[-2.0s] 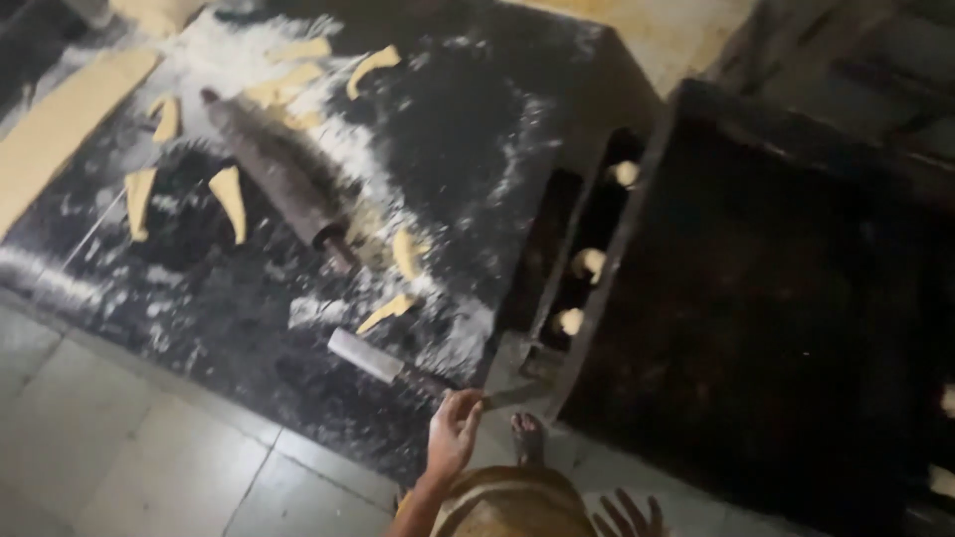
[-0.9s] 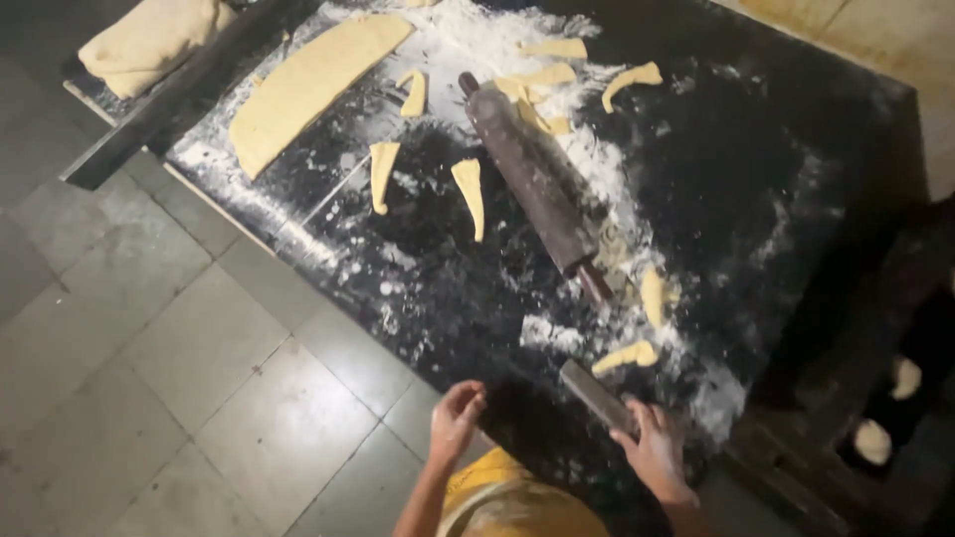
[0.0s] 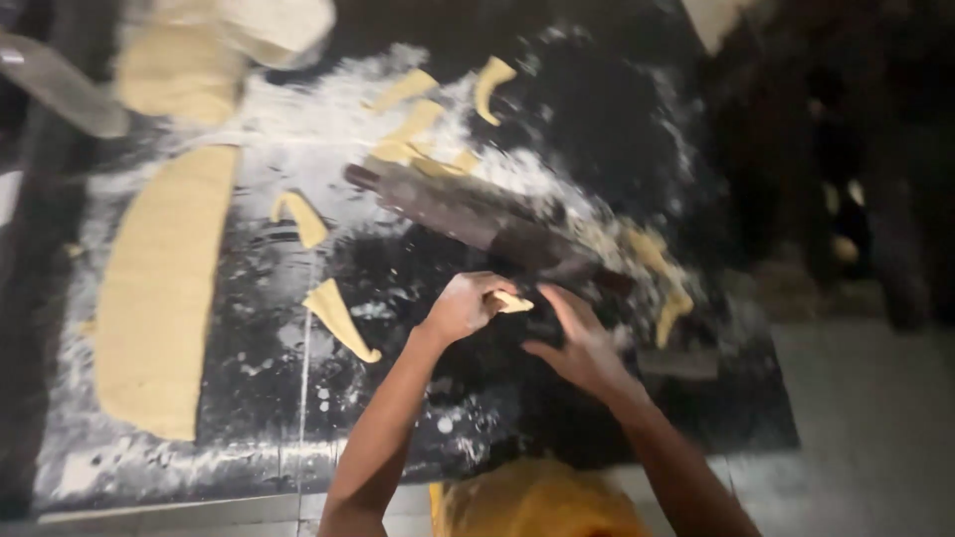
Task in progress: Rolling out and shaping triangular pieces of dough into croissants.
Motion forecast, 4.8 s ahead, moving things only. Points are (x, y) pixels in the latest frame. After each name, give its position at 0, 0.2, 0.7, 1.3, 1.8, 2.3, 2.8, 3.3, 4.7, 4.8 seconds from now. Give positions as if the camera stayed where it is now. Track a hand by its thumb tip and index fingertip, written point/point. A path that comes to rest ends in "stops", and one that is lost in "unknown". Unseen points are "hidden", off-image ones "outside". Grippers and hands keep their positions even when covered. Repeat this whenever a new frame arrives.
kitchen knife: (689, 362) (689, 362) (689, 362) (683, 346) (627, 392) (728, 365) (709, 332) (731, 318) stops
dough triangle shaped into a croissant: (509, 301) (504, 344) (524, 367) (541, 361) (558, 368) (564, 378) (564, 378) (554, 364) (570, 365) (567, 367)
small dough scrap: (671, 313) (671, 313) (671, 313) (671, 313) (671, 313) (671, 313) (684, 305) (718, 289) stops
left hand: (501, 299)/(504, 287) (502, 339)/(508, 301) (467, 371)/(470, 379) (583, 402)/(564, 387) (598, 397)/(580, 390) (663, 372)/(653, 355) (668, 334)/(662, 329) (584, 378)/(578, 376) (622, 411)/(603, 395) (630, 411)/(604, 392)
right hand: (529, 343)/(544, 287) (508, 337)/(506, 323) (559, 356)/(562, 350) (688, 362)/(700, 358) (632, 396)/(635, 392) (745, 388)/(744, 377) (729, 359)/(729, 344) (646, 355)/(637, 338) (633, 388)/(610, 365) (633, 400)/(607, 374)

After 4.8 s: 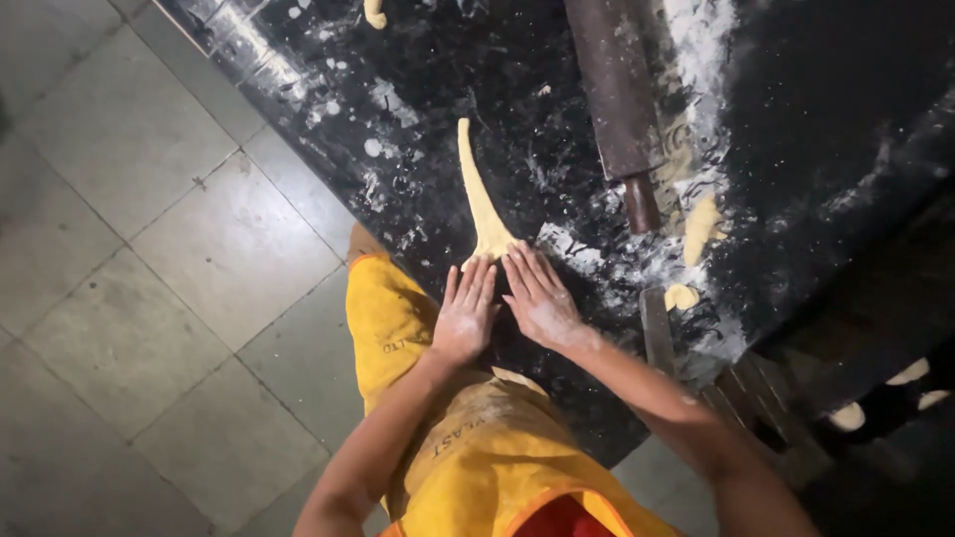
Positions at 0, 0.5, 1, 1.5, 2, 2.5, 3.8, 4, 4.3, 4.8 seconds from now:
dough triangle shaped into a croissant: (483, 213) (482, 203) (472, 223) (465, 212) (484, 233) (491, 230) (506, 254) (509, 243) (499, 237) (499, 237)
small dough scrap: (680, 297) (680, 297) (680, 297) (680, 297) (680, 297) (680, 297) (708, 294) (716, 274) (571, 291) (528, 345)
left hand: (495, 305)/(491, 267) (479, 267)/(492, 240) (507, 316)/(494, 276) (478, 266)/(474, 242) (492, 323)/(491, 285) (501, 311)/(486, 263) (507, 309)/(512, 299) (506, 301)/(512, 282) (562, 302)/(568, 277) (491, 341)/(503, 342)
right hand: (506, 298)/(509, 256) (519, 241)/(510, 228) (514, 291)/(505, 247) (506, 249)/(498, 235) (498, 325)/(505, 278) (501, 312)/(513, 264) (714, 292)/(721, 281) (709, 286)/(713, 272) (578, 298)/(575, 287) (560, 340)/(553, 342)

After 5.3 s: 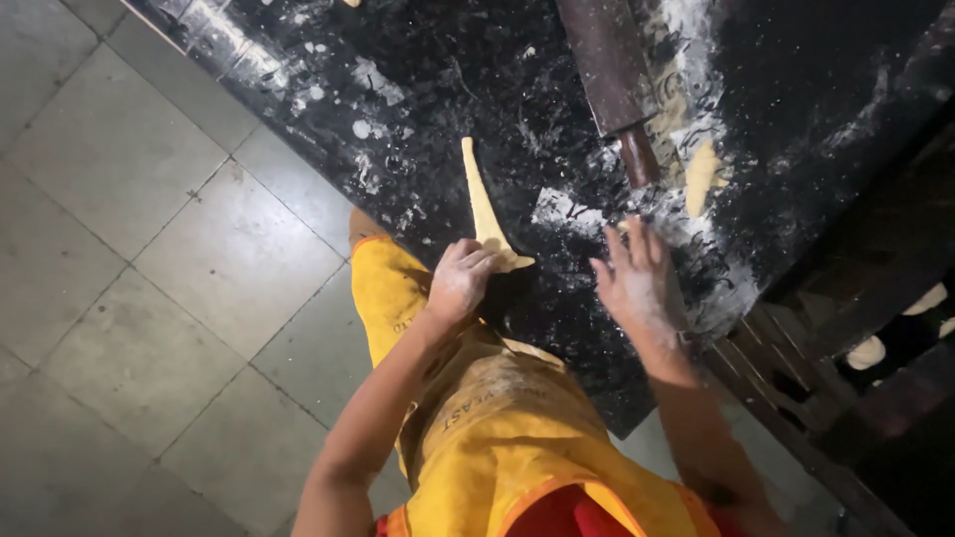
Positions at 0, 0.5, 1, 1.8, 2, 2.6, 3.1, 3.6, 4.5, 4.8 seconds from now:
dough triangle shaped into a croissant: (486, 227) (481, 222) (481, 231) (481, 220) (484, 218) (479, 211) (475, 209) (464, 189) (468, 189) (462, 195)
small dough scrap: (627, 225) (604, 205) stops
left hand: (488, 271)/(502, 258) (491, 276)/(487, 260) (480, 312)/(477, 278) (492, 282)/(465, 231) (492, 296)/(470, 244) (490, 264)/(458, 216) (485, 265)/(450, 219) (477, 236)/(435, 195) (477, 207)/(461, 179) (473, 264)/(454, 224)
right hand: (593, 259)/(608, 228) (506, 266)/(504, 255) (509, 302)/(508, 262) (498, 278)/(510, 224) (499, 288)/(509, 235) (495, 255)/(505, 202) (491, 253)/(507, 198) (494, 221)/(496, 176) (437, 120)/(424, 90) (504, 226)/(499, 183)

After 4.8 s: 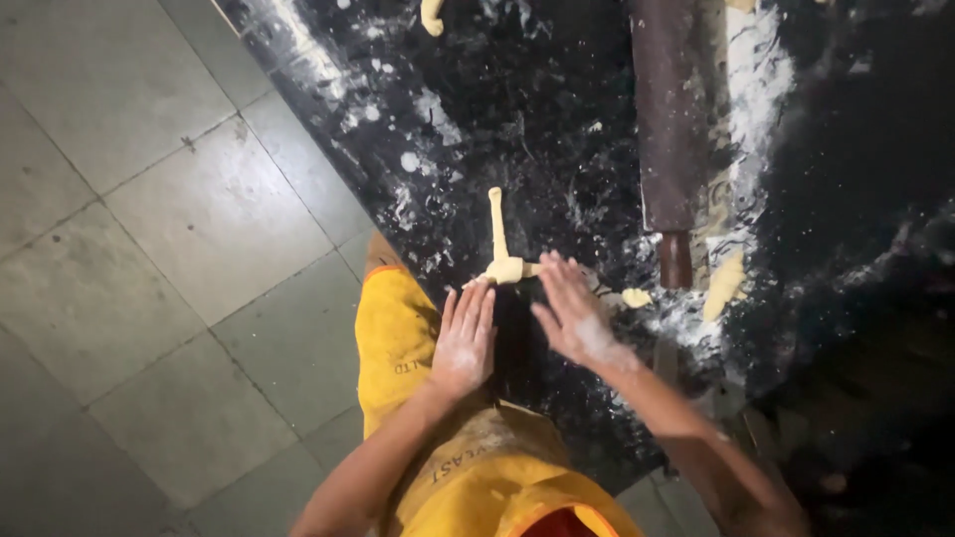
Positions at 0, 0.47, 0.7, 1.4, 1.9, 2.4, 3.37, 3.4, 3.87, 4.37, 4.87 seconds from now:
dough triangle shaped into a croissant: (504, 267) (497, 264) (491, 243) (486, 221) (484, 207) (485, 206) (496, 189) (498, 190) (456, 229) (661, 466) outside
left hand: (494, 330)/(487, 291) (502, 321)/(477, 274) (501, 290)/(468, 242) (493, 280)/(459, 230) (491, 255)/(453, 208) (472, 225)/(458, 201) (482, 216)/(480, 204) (482, 217)/(480, 205) (451, 249)/(448, 220) (676, 491)/(703, 464) outside
right hand: (535, 304)/(541, 263) (514, 317)/(529, 265) (506, 290)/(520, 237) (504, 271)/(522, 213) (498, 251)/(515, 192) (509, 213)/(513, 180) (508, 215)/(507, 201) (508, 217)/(508, 201) (510, 391)/(529, 369) outside outside

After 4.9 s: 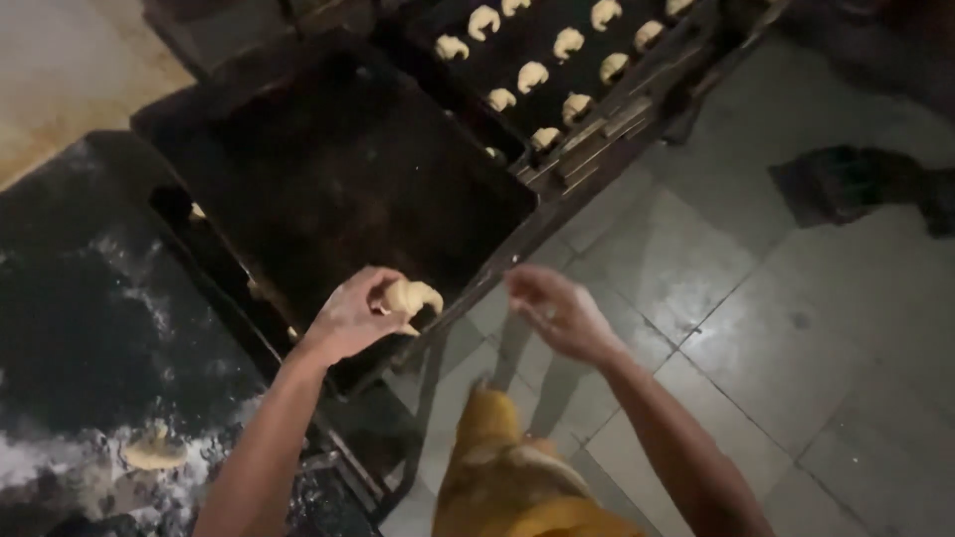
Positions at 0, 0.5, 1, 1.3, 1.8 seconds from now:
dough triangle shaped into a croissant: (410, 300) (474, 295) (466, 311) (424, 302) (418, 314)
left hand: (405, 321)/(402, 289) (465, 309)/(474, 299) (442, 320)/(432, 285) (423, 319)/(407, 300) (424, 326)/(412, 307)
right hand: (513, 317)/(509, 284) (519, 309)/(520, 283) (500, 321)/(497, 290) (421, 306)/(402, 279) (428, 332)/(417, 302)

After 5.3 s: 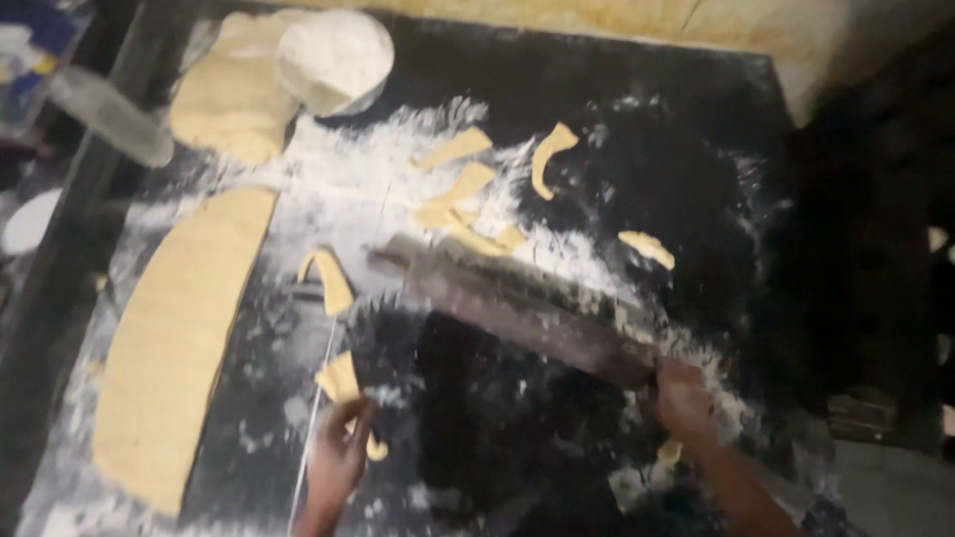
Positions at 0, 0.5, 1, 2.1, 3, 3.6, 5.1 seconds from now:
kitchen knife: (770, 482) (770, 482) (770, 482) (770, 482) (770, 482) (778, 477) (707, 510)
flat dough offcut: (466, 185) (489, 175) (424, 242) (416, 332) (416, 332) (416, 332) hidden
long dough triangle: (455, 146) (455, 146) (455, 146) (455, 211) (535, 490) (531, 504) (540, 502)
left hand: (368, 414)/(364, 403) (493, 179)/(478, 166) (422, 246)/(433, 222) (421, 260)/(399, 182) (460, 470)/(459, 464) outside/(571, 536) outside

